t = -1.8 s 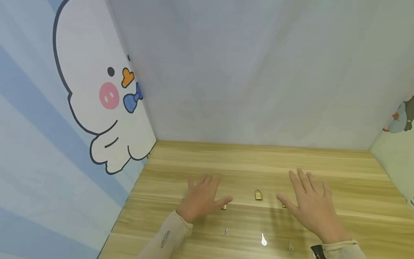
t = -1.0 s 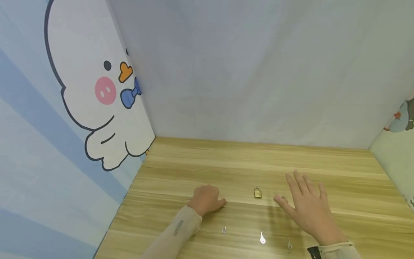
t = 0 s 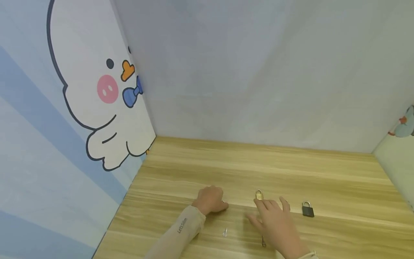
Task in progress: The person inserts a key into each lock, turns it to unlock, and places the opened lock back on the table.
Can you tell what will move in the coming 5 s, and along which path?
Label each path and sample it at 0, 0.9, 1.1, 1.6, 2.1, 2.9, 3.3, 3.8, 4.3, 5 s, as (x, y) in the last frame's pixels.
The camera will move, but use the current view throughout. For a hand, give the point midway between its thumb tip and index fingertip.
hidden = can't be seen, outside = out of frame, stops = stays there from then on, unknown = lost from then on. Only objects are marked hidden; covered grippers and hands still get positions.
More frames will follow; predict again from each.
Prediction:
small silver key with ring: (225, 233) hidden hidden (223, 231) (224, 221) (225, 211) (227, 210) hidden hidden hidden
right hand: (246, 203) (224, 227) (225, 226) (221, 227) (221, 217) (223, 207) (224, 206) stops

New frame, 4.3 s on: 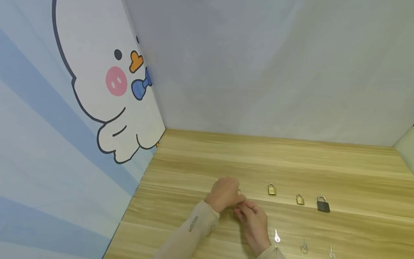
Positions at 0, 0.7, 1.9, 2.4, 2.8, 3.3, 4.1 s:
small brass padlock: (239, 193) (237, 194) (237, 198) (237, 198) (238, 197) (232, 198) (231, 198)
left hand: (234, 193) (233, 194) (234, 194) (233, 192) (231, 192) (224, 196) (224, 196)
right hand: (235, 198) (236, 197) (242, 195) (241, 197) (245, 195) (256, 190) (273, 190)

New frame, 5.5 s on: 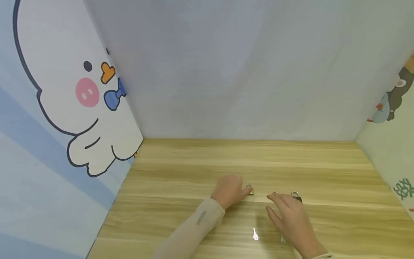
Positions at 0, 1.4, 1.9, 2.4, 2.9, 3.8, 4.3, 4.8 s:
larger brass padlock: (250, 190) (250, 185) (247, 184) (246, 185) (244, 185) (244, 184) (242, 185) (242, 187)
shiny silver key: (256, 235) (256, 232) (256, 228) (254, 226) (250, 216) (245, 197) stops
right hand: (261, 197) (254, 225) (252, 227) (252, 226) (246, 213) (242, 195) (241, 194) (240, 193)

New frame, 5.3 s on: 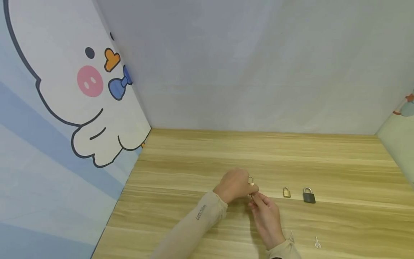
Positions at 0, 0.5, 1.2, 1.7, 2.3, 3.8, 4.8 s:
larger brass padlock: (251, 183) (251, 184) (249, 191) (247, 193) (246, 192) (246, 195) hidden
left hand: (245, 185) (243, 185) (238, 189) (238, 188) (239, 188) (238, 194) (247, 191)
right hand: (247, 189) (249, 192) (259, 187) (253, 189) (252, 193) (259, 195) (272, 201)

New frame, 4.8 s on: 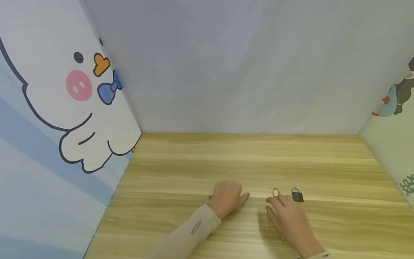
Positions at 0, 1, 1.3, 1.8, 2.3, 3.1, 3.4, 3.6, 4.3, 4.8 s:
small brass padlock: (276, 192) (278, 194) (279, 193) hidden hidden (265, 191) (265, 191) (264, 192) (262, 194) (261, 193)
silver key with ring: (282, 239) (282, 239) (282, 239) (282, 239) (282, 237) (268, 222) (265, 213) (263, 209) (262, 207) (260, 206)
left hand: (238, 191) (270, 190) (271, 191) (272, 191) (268, 189) (259, 190) (258, 190) (257, 191) (255, 192) (253, 191)
right hand: (261, 199) (277, 217) (279, 221) (280, 231) (276, 237) (264, 221) (260, 212) (258, 208) (257, 202) (253, 200)

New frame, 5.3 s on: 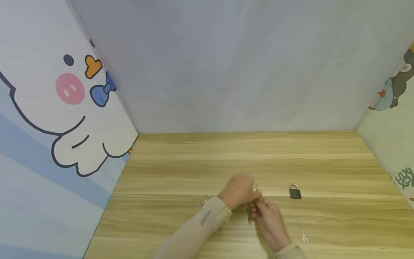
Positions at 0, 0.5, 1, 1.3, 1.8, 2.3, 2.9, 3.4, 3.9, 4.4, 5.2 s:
small brass padlock: (255, 189) (253, 191) (256, 195) (257, 195) (257, 195) hidden hidden hidden hidden (256, 201) hidden
black padlock: (295, 192) (295, 192) (295, 192) (295, 192) (295, 192) (295, 192) (300, 191) (300, 190) (284, 191) (269, 189) hidden
silver key with ring: (305, 237) (305, 237) hidden hidden hidden hidden hidden (306, 236) (306, 234) (301, 234) (257, 204)
left hand: (247, 189) (247, 191) (251, 195) (250, 195) (251, 191) (268, 188) (292, 190) (290, 188) (274, 187) (261, 186) unknown
right hand: (248, 195) (256, 196) (265, 198) (266, 199) (272, 202) (287, 214) (296, 225) (302, 233) (299, 234) (294, 231) (253, 199)

